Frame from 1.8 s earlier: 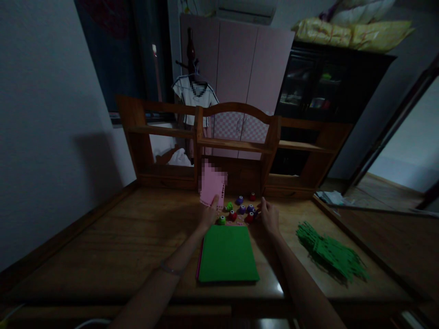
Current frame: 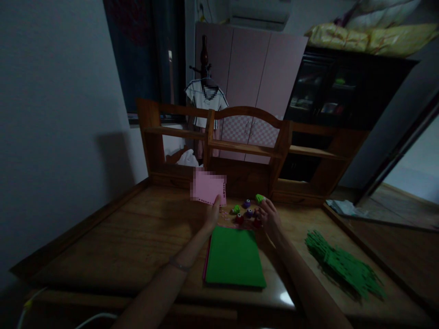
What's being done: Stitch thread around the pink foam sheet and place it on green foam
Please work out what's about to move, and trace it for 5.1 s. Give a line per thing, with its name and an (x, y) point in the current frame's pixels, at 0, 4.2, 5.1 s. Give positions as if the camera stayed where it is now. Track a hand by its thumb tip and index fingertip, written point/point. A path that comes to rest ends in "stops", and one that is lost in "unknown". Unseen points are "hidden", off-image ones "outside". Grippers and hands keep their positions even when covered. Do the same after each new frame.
pink sheet with punched border: (209, 187) (230, 190) (230, 191)
small green craft punch: (260, 198) (248, 209) (246, 213)
left hand: (220, 196)/(223, 203) (241, 210)/(242, 213) (241, 211)/(243, 212)
right hand: (262, 203)/(260, 197) (251, 204)/(247, 212) (247, 207)/(246, 216)

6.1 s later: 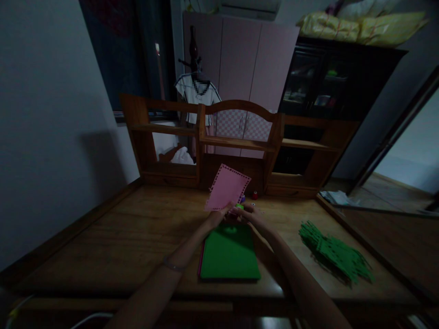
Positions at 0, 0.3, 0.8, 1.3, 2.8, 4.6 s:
left hand: (232, 201)/(235, 201) (233, 202)/(235, 205) (235, 202)/(239, 204) (234, 202)/(238, 203) (235, 205)/(236, 205) (234, 211)/(235, 217)

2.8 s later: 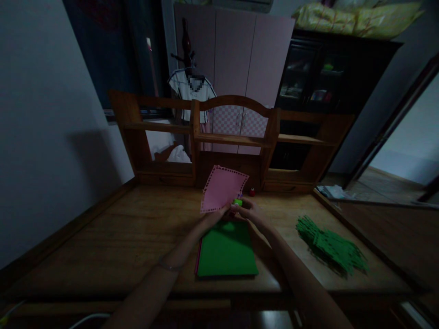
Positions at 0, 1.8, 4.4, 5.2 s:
pink sheet with punched border: (224, 189) (225, 189) (199, 181) (188, 183)
left hand: (232, 202)/(233, 202) (231, 208)/(232, 214) (210, 194)/(213, 201) (204, 193)/(206, 199)
right hand: (234, 206)/(233, 204) (236, 206)/(236, 205) (254, 198)/(255, 201) (254, 199)/(254, 201)

